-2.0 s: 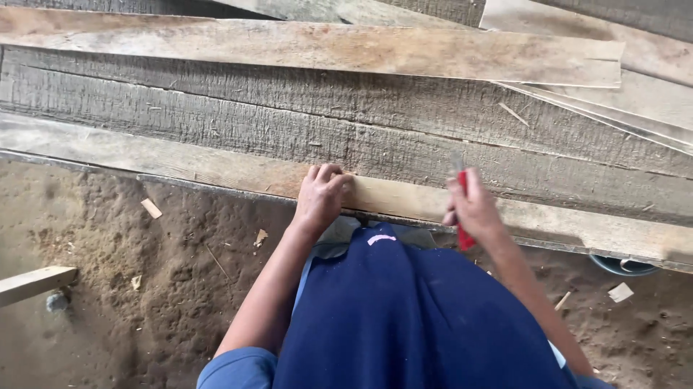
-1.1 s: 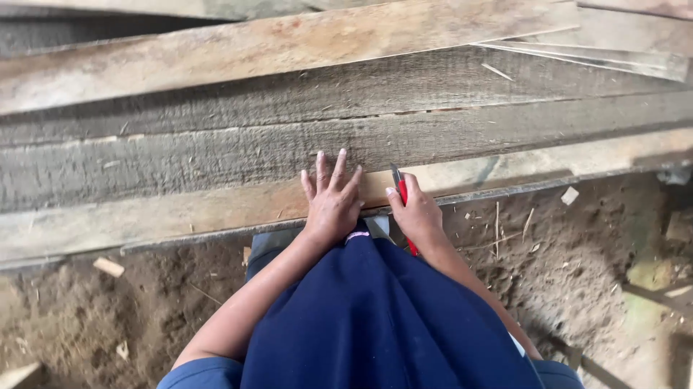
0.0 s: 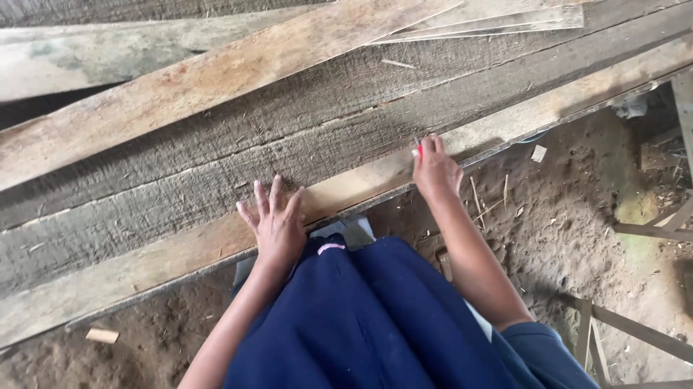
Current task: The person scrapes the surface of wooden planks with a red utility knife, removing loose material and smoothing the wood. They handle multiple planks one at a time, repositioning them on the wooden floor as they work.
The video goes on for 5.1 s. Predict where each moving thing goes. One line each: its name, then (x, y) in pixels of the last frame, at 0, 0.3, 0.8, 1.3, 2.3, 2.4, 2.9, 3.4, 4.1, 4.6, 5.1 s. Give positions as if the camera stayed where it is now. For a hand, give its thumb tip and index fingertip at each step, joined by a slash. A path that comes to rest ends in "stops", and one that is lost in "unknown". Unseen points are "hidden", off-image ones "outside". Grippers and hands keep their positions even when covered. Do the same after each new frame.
red utility knife: (420, 158) (422, 158) (323, 212) (317, 212) (322, 237) (323, 239) (330, 227) (333, 229) (355, 255) (333, 232) (339, 238)
pale wood strip with green streak: (547, 108) (506, 124) (482, 133) (477, 134) (460, 140) (461, 142) (472, 139) (467, 142) (460, 149) stops
right hand: (418, 157)/(422, 150) (406, 153)/(418, 147) (311, 206)/(322, 200) (309, 210)/(319, 206) (318, 235)/(327, 232) (318, 237)/(330, 233) (311, 209)/(324, 205) (309, 206)/(320, 202) (322, 234)/(334, 231) (310, 208)/(322, 204) (307, 207)/(318, 202)

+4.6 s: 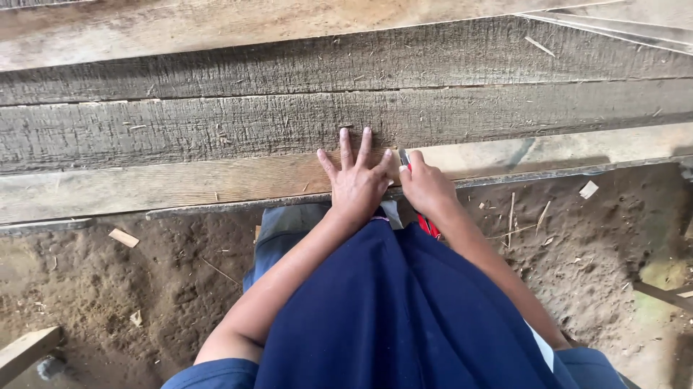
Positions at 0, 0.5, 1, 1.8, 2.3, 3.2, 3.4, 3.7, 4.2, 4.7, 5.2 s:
red utility knife: (418, 200) (424, 208) (432, 233) (417, 200) (418, 206) (445, 223) (451, 208) (457, 206) (427, 154) (435, 135) (433, 135)
pale wood strip with green streak: (606, 146) (600, 147) (601, 152) (605, 145) (604, 147) (605, 150) (613, 151) (614, 148) (629, 146) (639, 147) (650, 150)
left hand: (388, 184)/(389, 157) (387, 183)/(389, 157) (388, 183)/(389, 157) (386, 181)/(389, 158) (386, 184)/(388, 157) (389, 183)/(391, 157) (389, 183)/(390, 156) (390, 183)/(391, 157) (389, 181)/(387, 151) (404, 182)/(390, 162) (402, 176)/(402, 155)
right hand: (404, 169)/(412, 168) (404, 166)/(411, 165) (405, 198)/(411, 196) (403, 168)/(412, 169) (400, 165)/(408, 164) (409, 193)/(413, 197) (410, 187)/(414, 194) (413, 189)/(419, 195) (419, 166)/(417, 144) (431, 155)/(432, 142) (431, 155)/(430, 135)

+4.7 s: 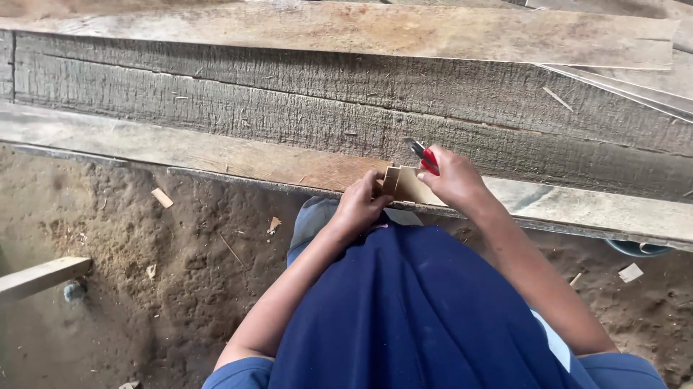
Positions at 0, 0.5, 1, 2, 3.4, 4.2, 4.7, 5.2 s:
red utility knife: (429, 161) (427, 161) (426, 169) (529, 205) (653, 240) outside (575, 178) (550, 176)
pale wood strip with green streak: (623, 214) (634, 220) (633, 221) outside outside (553, 20) (565, 158) (633, 193)
small wood offcut: (391, 180) (396, 181) (334, 194) hidden hidden hidden hidden hidden
left hand: (393, 199)/(385, 178) (389, 192)/(392, 172) (345, 208)/(330, 189) (425, 196)/(440, 176) (514, 166)/(513, 164) (531, 72)/(506, 14) (514, 158)/(516, 173) (379, 146)/(381, 128)
right hand: (420, 179)/(425, 167) (420, 178)/(425, 160) (418, 182)/(422, 167) (516, 206)/(521, 187) (673, 216)/(681, 221) (671, 154)/(675, 123) (556, 192)/(576, 132) (533, 185)/(539, 149)

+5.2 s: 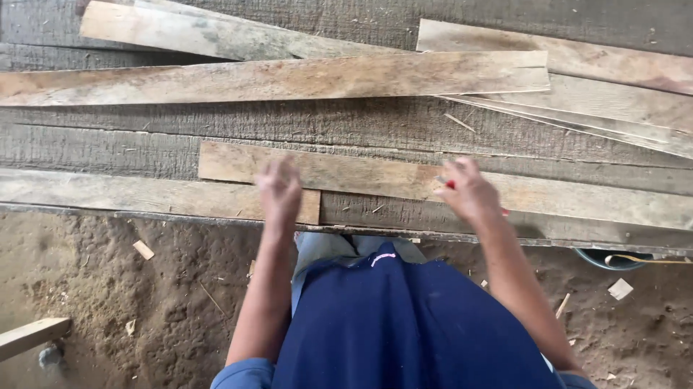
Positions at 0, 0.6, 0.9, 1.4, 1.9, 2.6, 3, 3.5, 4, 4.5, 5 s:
red utility knife: (457, 188) (478, 196) (501, 201) (493, 202) (491, 199) (493, 194) (490, 196) (503, 208) (528, 222) (517, 231) (630, 243)
pale wood strip with green streak: (520, 194) (527, 198) (557, 211) (566, 216) (562, 220) (568, 215) (569, 216) (587, 218) (606, 217) (595, 210) (646, 219)
left hand: (297, 174)/(296, 158) (230, 161)/(221, 158) (288, 190)/(291, 180) (316, 204)/(318, 186) (315, 211)/(319, 190) (317, 211)/(320, 191) (317, 211)/(319, 187) (324, 221)/(321, 185) (319, 223)/(331, 189) (336, 217)/(339, 185) (537, 239)/(557, 220)
right hand: (443, 198)/(445, 165) (455, 214)/(464, 172) (487, 211)/(489, 185) (475, 211)/(485, 196) (470, 207)/(486, 198) (475, 206)/(484, 199) (476, 205)/(485, 198) (491, 218)/(497, 207) (524, 218)/(525, 208) (512, 233)/(513, 220) (622, 237)/(632, 227)

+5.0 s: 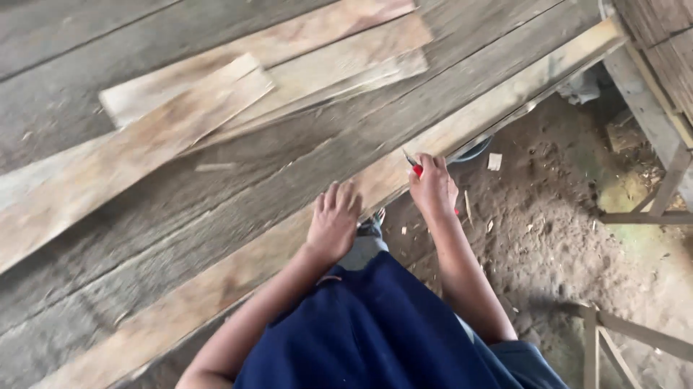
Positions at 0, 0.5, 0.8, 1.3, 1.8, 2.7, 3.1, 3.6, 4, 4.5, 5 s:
red utility knife: (424, 176) (533, 94) (546, 91) (539, 83) (360, 178) (169, 311) (166, 319) (161, 318) (176, 309) (191, 263) (193, 266)
pale wood strip with green streak: (417, 155) (429, 141) (440, 132) (441, 144) (426, 151) (325, 214) (324, 217) (323, 216) (331, 209) (345, 207) (320, 206)
long brown-mottled wood strip: (76, 189) (76, 189) (76, 189) (76, 189) (76, 189) (76, 189) (76, 189) (76, 189) (76, 189) (76, 189) outside
left hand: (355, 228)/(359, 201) (446, 151)/(453, 132) (443, 144)/(447, 137) (443, 155)/(456, 135) (300, 229)/(304, 211) (143, 347)/(128, 333) (147, 359)/(126, 338) (134, 362)/(120, 333) (146, 356)/(132, 329) (157, 338)/(143, 326) (155, 320)/(149, 314)
right hand: (416, 176)/(418, 162) (520, 93)/(516, 75) (528, 96)/(526, 82) (529, 88)/(522, 69) (354, 185)/(341, 173) (172, 324)/(159, 309) (168, 334)/(156, 313) (173, 335)/(155, 312) (186, 329)/(165, 303) (190, 277)/(168, 257) (129, 211)/(74, 172)

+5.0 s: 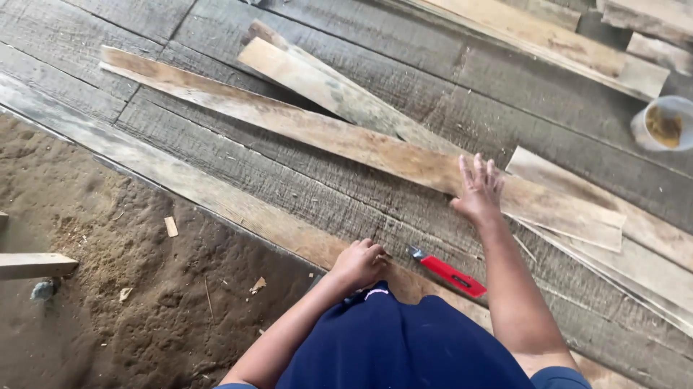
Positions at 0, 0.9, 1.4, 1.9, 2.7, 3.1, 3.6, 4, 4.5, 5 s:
long brown-mottled wood strip: (363, 146) (333, 179) (337, 186) stops
wood strip with dark grey stain: (379, 117) (430, 162) (415, 173) (409, 182) (407, 185) (406, 183) (398, 177) (384, 169) (393, 190) (357, 159)
left hand: (383, 267)/(379, 257) (396, 213)/(398, 215) (398, 201)/(399, 198) (388, 185)/(384, 173) (395, 181)/(388, 180) (392, 167)/(380, 172) (366, 161)/(371, 176) (319, 143)/(308, 157) (312, 175)/(307, 180) (269, 135)/(272, 145)
right hand: (453, 205)/(464, 161) (463, 207)/(482, 175) (461, 221)/(477, 182) (464, 222)/(478, 212) (472, 219)/(457, 198) (473, 215)/(457, 202) (447, 228)/(464, 190) (490, 253)/(515, 203) (496, 261)/(521, 210) (444, 236)/(466, 191)

